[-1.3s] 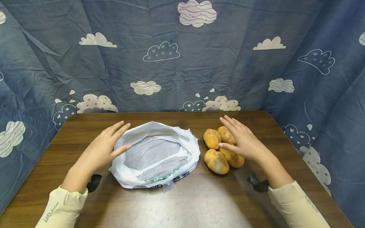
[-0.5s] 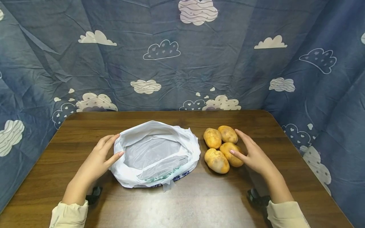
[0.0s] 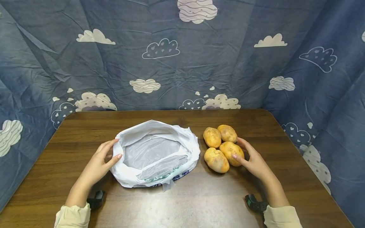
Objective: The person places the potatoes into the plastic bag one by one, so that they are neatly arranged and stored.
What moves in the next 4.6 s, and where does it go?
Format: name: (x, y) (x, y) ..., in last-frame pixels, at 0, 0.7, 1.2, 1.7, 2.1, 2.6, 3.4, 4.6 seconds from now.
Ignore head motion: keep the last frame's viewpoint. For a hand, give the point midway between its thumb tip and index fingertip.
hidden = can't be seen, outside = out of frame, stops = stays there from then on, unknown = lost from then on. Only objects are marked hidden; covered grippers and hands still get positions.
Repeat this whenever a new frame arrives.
yellow potato: (232, 154) (232, 154) (232, 153) (235, 149) (236, 146) (233, 143) (212, 139) (163, 141)
right hand: (240, 146) (240, 150) (241, 149) (244, 147) (245, 144) (243, 143) (221, 140) (171, 139)

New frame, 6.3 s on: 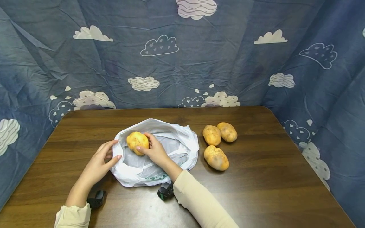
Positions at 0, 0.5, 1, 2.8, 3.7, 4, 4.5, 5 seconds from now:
right hand: (146, 140) (147, 137) (152, 134) (218, 140) (222, 154) (221, 155) (221, 155) (218, 153)

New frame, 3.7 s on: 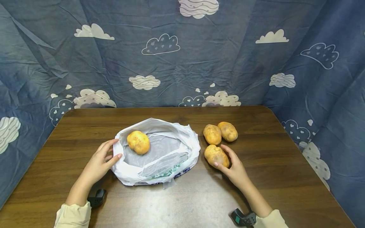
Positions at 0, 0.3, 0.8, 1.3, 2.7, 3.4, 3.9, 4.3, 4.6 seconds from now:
yellow potato: (217, 157) (217, 157) (216, 156) (213, 154) (179, 138) (161, 136) (159, 135) stops
right hand: (223, 153) (222, 155) (222, 154) (219, 152) (185, 136) (166, 133) stops

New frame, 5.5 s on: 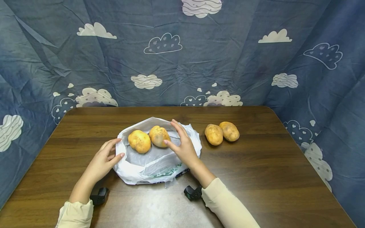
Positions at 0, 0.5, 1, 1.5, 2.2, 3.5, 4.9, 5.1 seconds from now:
yellow potato: (229, 131) (229, 131) (229, 131) (229, 131) (229, 131) (228, 124) (179, 136) (172, 140)
right hand: (173, 132) (195, 127) (219, 124) (236, 124) (236, 131) (236, 126) (189, 138) (182, 142)

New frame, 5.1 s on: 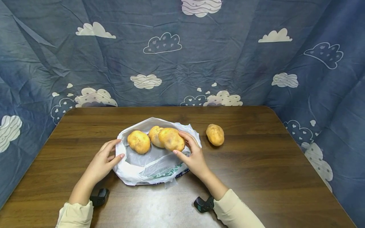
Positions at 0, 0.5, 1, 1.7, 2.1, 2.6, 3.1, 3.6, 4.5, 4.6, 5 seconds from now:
yellow potato: (172, 140) (158, 149) (146, 155) (144, 161) (144, 163) stops
right hand: (182, 142) (168, 150) (157, 155) (154, 159) (154, 161) (155, 158) (165, 147) (185, 137) (218, 128) (220, 129) (221, 130)

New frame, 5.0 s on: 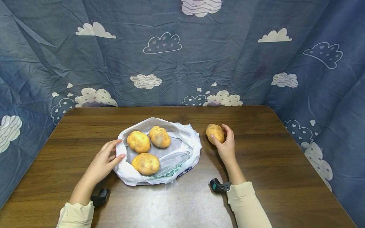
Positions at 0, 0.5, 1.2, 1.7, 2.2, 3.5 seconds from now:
yellow potato: (214, 134) (214, 134) (213, 132) (206, 130) (186, 137) (170, 154)
right hand: (221, 130) (221, 132) (220, 130) (213, 130) (194, 135) (176, 151)

